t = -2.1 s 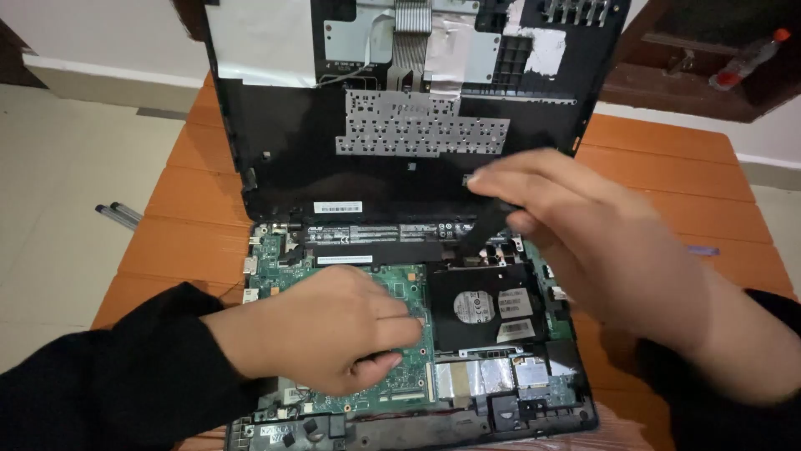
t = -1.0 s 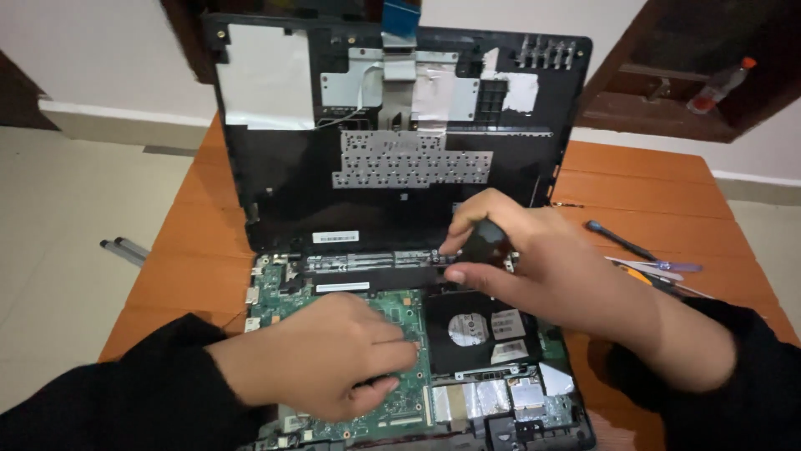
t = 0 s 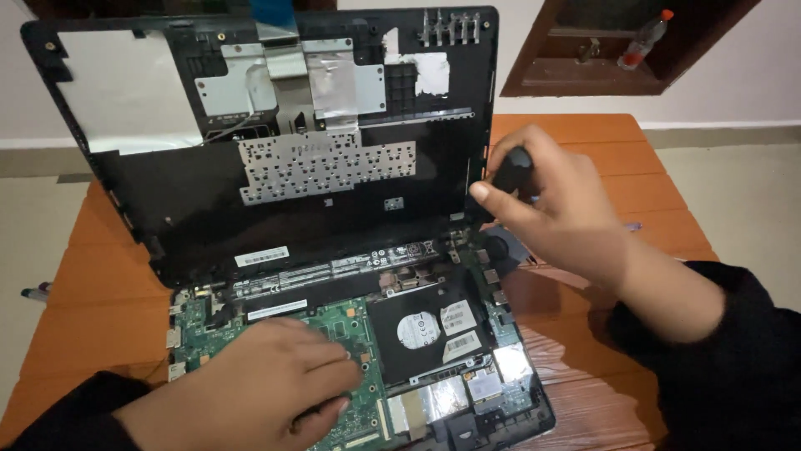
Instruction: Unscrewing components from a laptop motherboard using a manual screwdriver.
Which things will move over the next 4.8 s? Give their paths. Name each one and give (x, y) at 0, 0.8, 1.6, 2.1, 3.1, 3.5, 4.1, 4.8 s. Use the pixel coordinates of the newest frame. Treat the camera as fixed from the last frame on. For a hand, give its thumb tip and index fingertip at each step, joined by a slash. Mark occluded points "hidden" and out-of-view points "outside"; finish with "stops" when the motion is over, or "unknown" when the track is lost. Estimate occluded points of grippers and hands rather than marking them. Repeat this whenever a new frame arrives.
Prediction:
thick black-handled screwdriver: (504, 184) (512, 197) (502, 202) (503, 196) (511, 200) (508, 208) (504, 200) (491, 201)
right hand: (476, 189)/(496, 174) (544, 188)/(482, 148) (487, 181)/(479, 187) (514, 196)/(480, 164) (504, 208)/(520, 180) (493, 181)/(481, 187) (513, 206)/(490, 188) (480, 205)/(478, 188)

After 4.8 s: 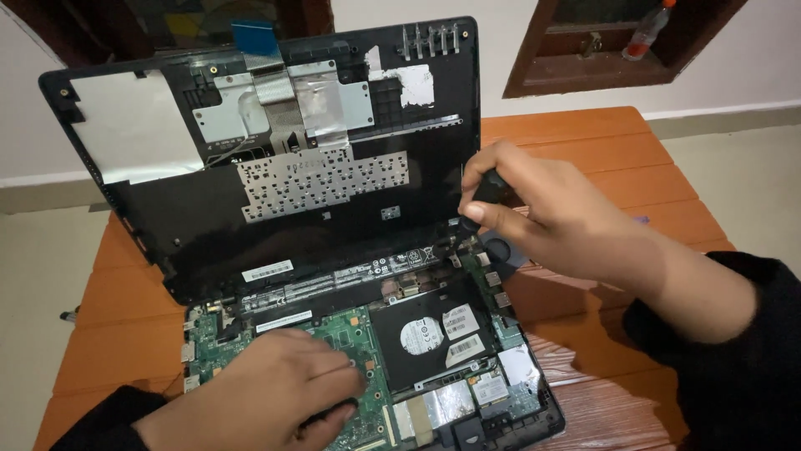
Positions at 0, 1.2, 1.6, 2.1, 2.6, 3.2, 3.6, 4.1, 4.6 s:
thick black-handled screwdriver: (482, 204) (481, 205) (489, 198) (480, 197) (494, 208) (490, 214) (491, 214) (479, 211) (462, 272)
right hand: (471, 209)/(469, 192) (471, 212)/(466, 194) (469, 221)/(463, 164) (456, 200)/(474, 192) (472, 214)/(483, 198) (468, 222)/(479, 205) (466, 222)/(479, 200) (450, 232)/(457, 232) (433, 302)/(412, 288)

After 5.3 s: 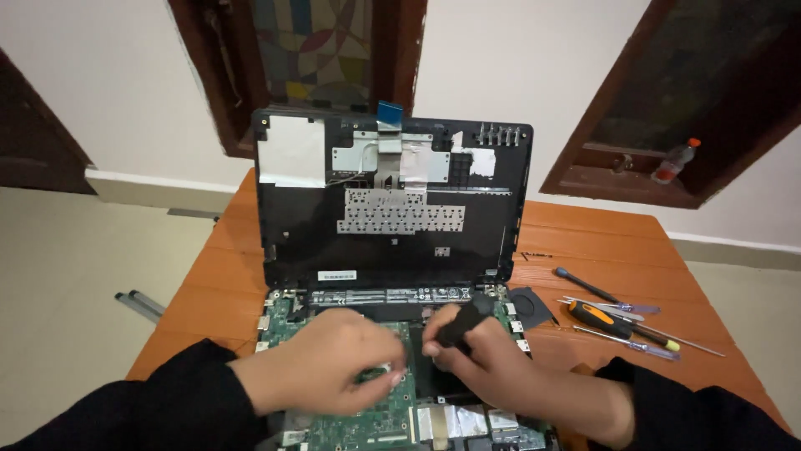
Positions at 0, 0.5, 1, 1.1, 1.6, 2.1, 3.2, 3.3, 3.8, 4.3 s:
thick black-handled screwdriver: (461, 326) (443, 303) (455, 318) (454, 318) (448, 316) (455, 323) (433, 328) (434, 327) (430, 322) (326, 279)
left hand: (397, 373)/(389, 379) (477, 312)/(470, 286) (467, 327)/(483, 310) (459, 311)/(484, 302) (445, 297)/(473, 287) (474, 336)/(501, 293) (444, 343)/(468, 309) (442, 343)/(466, 290) (436, 337)/(462, 293) (341, 287)/(329, 246)
right hand: (428, 344)/(425, 347) (419, 343)/(413, 321) (504, 285)/(444, 298) (499, 287)/(433, 287) (435, 336)/(435, 326) (432, 378)/(435, 366) (475, 313)/(432, 302) (465, 309)/(432, 308) (476, 313)/(438, 306) (405, 381)/(405, 379)

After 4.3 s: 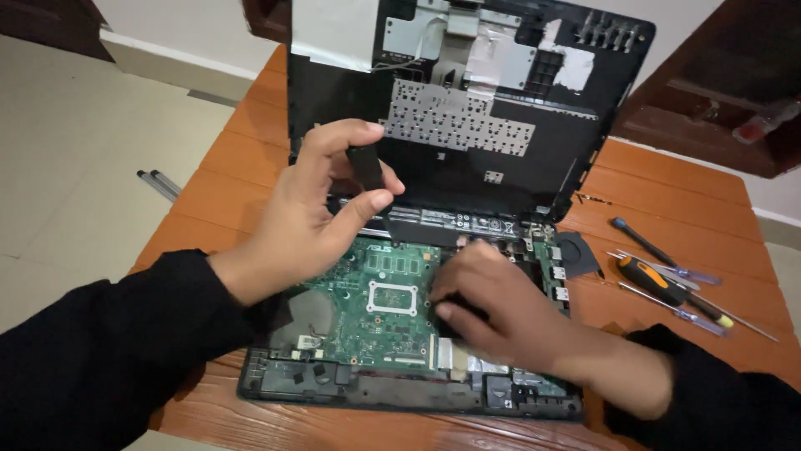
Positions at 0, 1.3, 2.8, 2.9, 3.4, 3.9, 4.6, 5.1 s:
thick black-handled screwdriver: (370, 179) (395, 192) (388, 191) (383, 183) (375, 184) (298, 153) (306, 159) (311, 167)
left hand: (386, 193)/(380, 138) (398, 203)/(419, 156) (379, 188)/(403, 162) (372, 178)/(393, 149) (386, 183)/(394, 152) (290, 127)/(318, 92) (295, 141)/(328, 102) (303, 150)/(335, 125)

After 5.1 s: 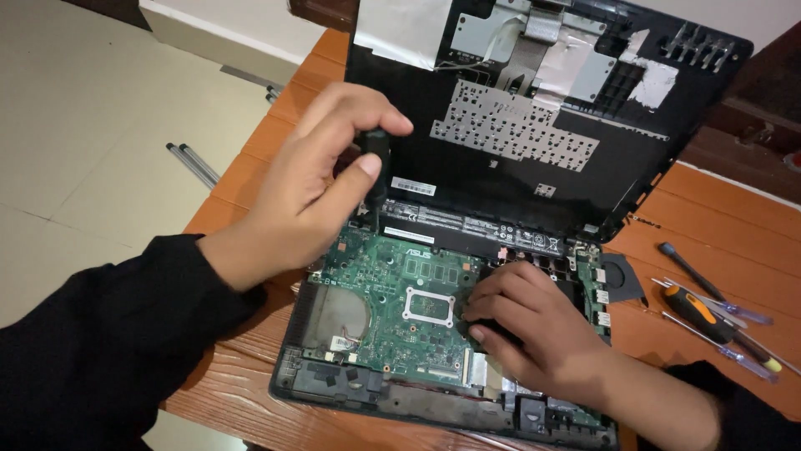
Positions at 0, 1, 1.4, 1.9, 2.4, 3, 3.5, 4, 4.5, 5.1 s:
thick black-handled screwdriver: (376, 173) (384, 187) (381, 187) (358, 144) (348, 137) (351, 138) (349, 139) (314, 142) (354, 136) (342, 133)
left hand: (370, 155)/(405, 130) (413, 208)/(414, 158) (370, 154)/(412, 150) (371, 145)/(342, 74) (365, 147)/(373, 101) (367, 148)/(381, 102) (346, 147)/(385, 117) (357, 132)/(334, 146) (366, 143)/(371, 116) (356, 145)/(360, 114)

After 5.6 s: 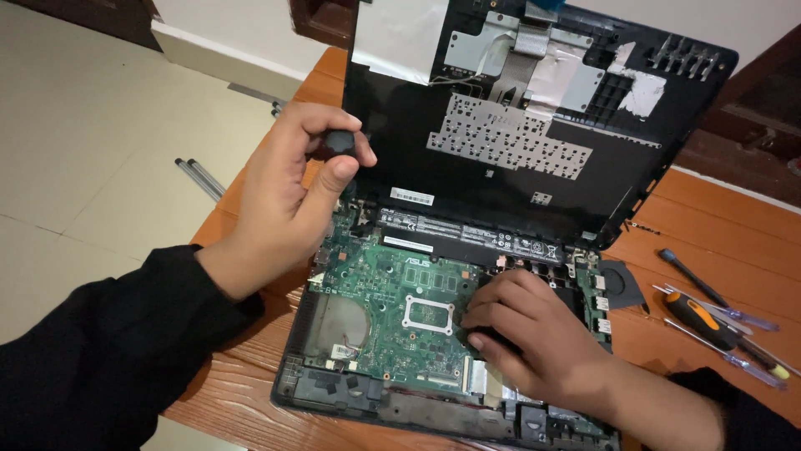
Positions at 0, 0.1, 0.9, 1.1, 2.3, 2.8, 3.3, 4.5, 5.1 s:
thick black-handled screwdriver: (338, 149) (338, 148) (347, 160) (347, 169) (316, 159) (312, 158) (302, 151) (295, 174) (279, 182)
left hand: (350, 157)/(354, 129) (349, 159)/(356, 130) (344, 156)/(372, 112) (341, 146)/(369, 128) (331, 162)/(329, 155) (325, 149)/(311, 145) (307, 147)/(311, 104) (272, 147)/(323, 134) (307, 181)/(272, 200)

